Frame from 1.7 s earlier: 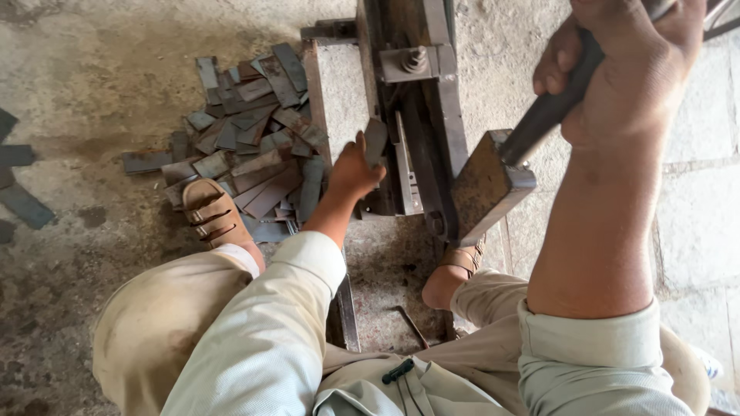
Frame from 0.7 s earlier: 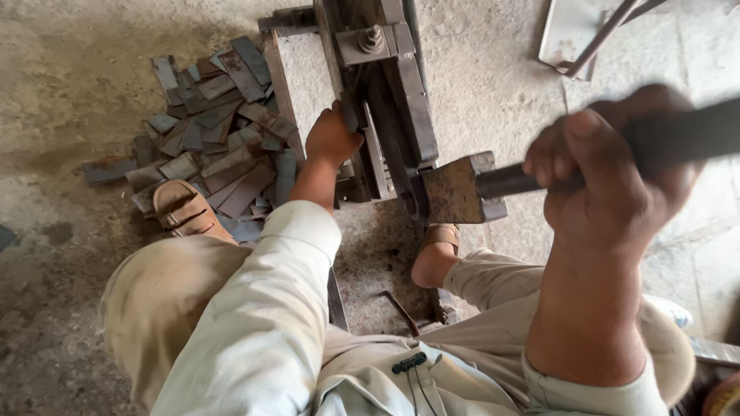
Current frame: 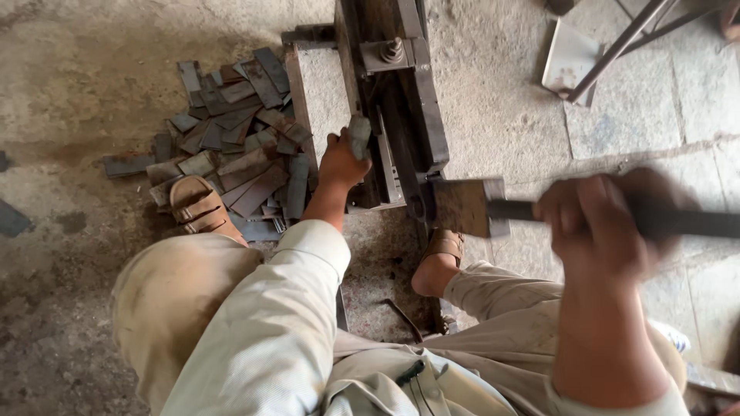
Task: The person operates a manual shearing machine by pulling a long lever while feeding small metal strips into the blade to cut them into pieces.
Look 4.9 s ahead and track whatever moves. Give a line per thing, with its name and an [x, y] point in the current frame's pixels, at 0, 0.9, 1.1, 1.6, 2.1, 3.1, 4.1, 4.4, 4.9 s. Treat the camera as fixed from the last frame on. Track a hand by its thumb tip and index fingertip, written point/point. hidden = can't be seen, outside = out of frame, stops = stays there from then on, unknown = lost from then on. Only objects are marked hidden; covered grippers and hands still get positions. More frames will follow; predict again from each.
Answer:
long steel shear lever: [601, 217] [539, 74] [536, 78] [535, 77] [536, 74] [591, 147] [600, 146] [564, 119] [542, 73]
dark gray metal strip: hidden hidden hidden hidden hidden hidden hidden [271, 178] [326, 167]
left hand: [367, 160]/[344, 128] [356, 157]/[339, 121] [359, 157]/[345, 121] [362, 153]/[346, 114] [364, 153]/[347, 115] [348, 167]/[332, 132] [285, 191]/[283, 181] [278, 173]/[276, 164] [340, 189]/[321, 166]
right hand: [601, 190]/[611, 221] [550, 1]/[542, 27] outside/[539, 32] [553, 9]/[533, 43] [551, 6]/[539, 39] [588, 117]/[593, 136] [597, 76]/[590, 88] [584, 59]/[575, 75] [543, 2]/[554, 23]

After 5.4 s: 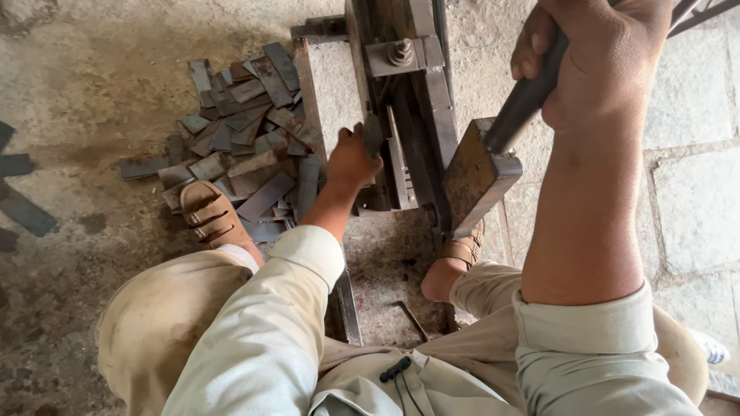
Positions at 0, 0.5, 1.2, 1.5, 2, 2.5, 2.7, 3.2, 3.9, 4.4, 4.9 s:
long steel shear lever: [552, 67] [552, 70] [617, 176] [611, 166] [617, 310] [617, 142] [610, 112] [597, 82] [625, 164] [611, 177] [572, 72]
dark gray metal strip: [372, 136] [372, 124] [371, 122] [372, 121] [370, 118] [356, 127] [363, 129] [369, 120] [367, 109] [357, 125] [109, 117]
left hand: [375, 162]/[356, 123] [376, 145]/[359, 108] [376, 143]/[362, 113] [376, 140]/[361, 108] [374, 143]/[358, 117] [362, 142]/[347, 135] [364, 157]/[346, 127] [374, 143]/[354, 108] [372, 135]/[356, 103] [363, 147]/[340, 117] [163, 138]/[100, 134]
right hand: outside/[549, 6] outside/[548, 27] [610, 132]/[623, 160] [604, 107]/[615, 145] [614, 295]/[615, 303] [593, 105]/[606, 138] [586, 81]/[602, 114] [571, 41]/[592, 64] [605, 142]/[623, 177] [604, 151]/[610, 179] outside/[584, 19]

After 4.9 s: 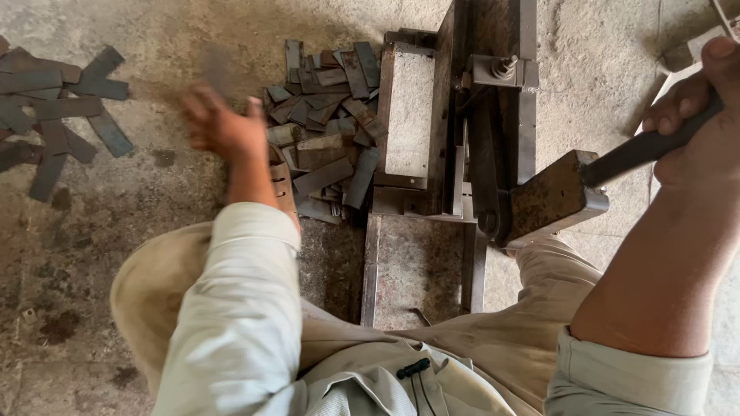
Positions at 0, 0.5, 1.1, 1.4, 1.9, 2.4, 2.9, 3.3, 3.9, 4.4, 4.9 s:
long steel shear lever: [682, 133] [701, 177] [687, 120] [597, 59] [621, 58] [652, 82] [712, 112] [700, 108] [695, 110] outside outside
brownish gray metal strip: [323, 177] [331, 176] [366, 147] [404, 196] [440, 176] [442, 150] [459, 126] [462, 128] [463, 126] [459, 124] [455, 128]
left hand: [253, 100]/[203, 82] [348, 192]/[341, 170] [372, 158]/[356, 135] [397, 209]/[386, 186] [436, 189]/[426, 163] [438, 169]/[416, 134] [450, 155]/[433, 118] [450, 157]/[437, 117] [450, 155]/[438, 115] [446, 150]/[435, 114] [444, 156]/[432, 120]
right hand: [727, 68]/[711, 86] outside/[733, 157] [708, 57]/[715, 63] outside/[600, 15] outside [670, 7]/[661, 33] [737, 51]/[727, 70] [733, 36]/[717, 63] [724, 44]/[722, 63] outside/[736, 136] [734, 114]/[735, 150]

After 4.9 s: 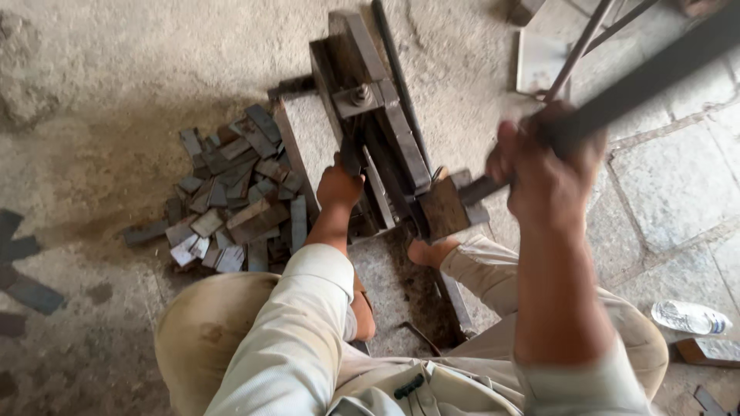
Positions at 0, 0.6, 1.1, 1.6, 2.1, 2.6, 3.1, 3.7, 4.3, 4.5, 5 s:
long steel shear lever: [549, 141] [545, 175] [545, 240] [476, 94] [432, 54] [432, 56] [448, 63] [522, 136] [513, 173] [492, 158] [502, 235]
brownish gray metal strip: [350, 157] [352, 156] [348, 160] [332, 165] [336, 166] [337, 158] [340, 156] [346, 163] [336, 152] [337, 159] [323, 157]
left hand: [361, 178]/[336, 153] [362, 179]/[337, 153] [358, 175]/[330, 149] [337, 180]/[329, 172] [348, 185]/[322, 157] [348, 180]/[321, 152] [349, 178]/[324, 150] [352, 181]/[330, 153] [343, 172]/[318, 143] [343, 171]/[319, 144] [332, 177]/[308, 156]
right hand: [494, 97]/[511, 122] [506, 154]/[520, 175] [508, 207]/[519, 229] [436, 79]/[457, 111] [389, 20]/[410, 45] [386, 27]/[409, 48] [409, 37]/[430, 66] [471, 116]/[486, 145] [460, 148]/[471, 175] [449, 130]/[461, 156] [471, 216]/[469, 228]

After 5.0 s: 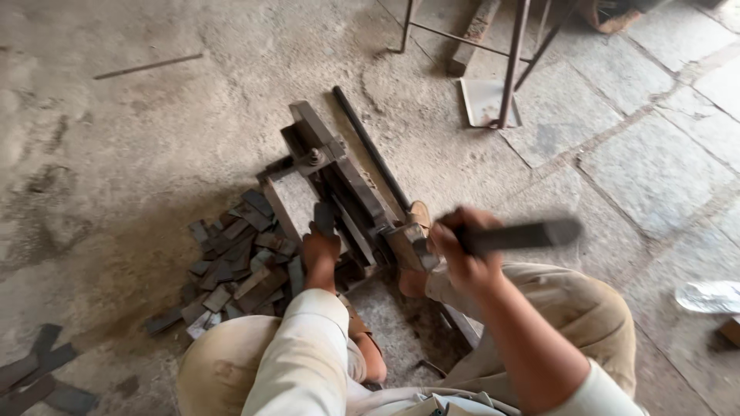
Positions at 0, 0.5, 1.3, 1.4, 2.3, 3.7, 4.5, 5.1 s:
long steel shear lever: [468, 240] [378, 119] [414, 129] [413, 127] [415, 114] [374, 118] [499, 251] [396, 115]
brownish gray metal strip: [325, 220] [247, 259] hidden hidden hidden hidden hidden hidden
blue-gray metal strip: hidden hidden hidden hidden [308, 296] [334, 218] [337, 211] [327, 219]
left hand: [336, 235]/[311, 221] [267, 275]/[236, 268] [332, 302]/[305, 303] [334, 303]/[306, 302] [335, 296]/[303, 297] [347, 236]/[320, 214] [352, 235]/[328, 219] [332, 236]/[328, 233]
right hand: [438, 230]/[441, 241] [349, 104]/[366, 115] [385, 100]/[398, 106] [387, 99]/[399, 102] [385, 95]/[403, 96] [333, 108]/[356, 123] [493, 237]/[486, 252] [363, 119]/[381, 125]

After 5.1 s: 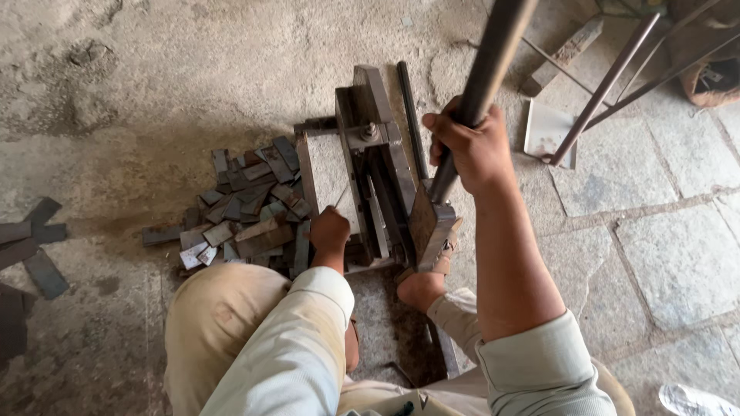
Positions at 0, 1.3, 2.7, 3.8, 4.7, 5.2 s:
long steel shear lever: [466, 127] [451, 127] [501, 226] [466, 128] [483, 145] [454, 141]
blue-gray metal strip: [340, 199] [350, 196] [354, 194] outside hidden hidden
greenish gray metal strip: [301, 248] [301, 248] [301, 248] [301, 248] [295, 242] [334, 208]
left hand: [338, 217]/[335, 213] [357, 215]/[340, 187] [359, 213]/[345, 185] [198, 238]/[186, 237] [293, 261]/[288, 258] [339, 230]/[317, 206]
right hand: [430, 119]/[446, 132] [416, 109]/[434, 127] [478, 207]/[491, 225] [443, 111]/[453, 114] [468, 123]/[479, 136] [424, 115]/[444, 123]

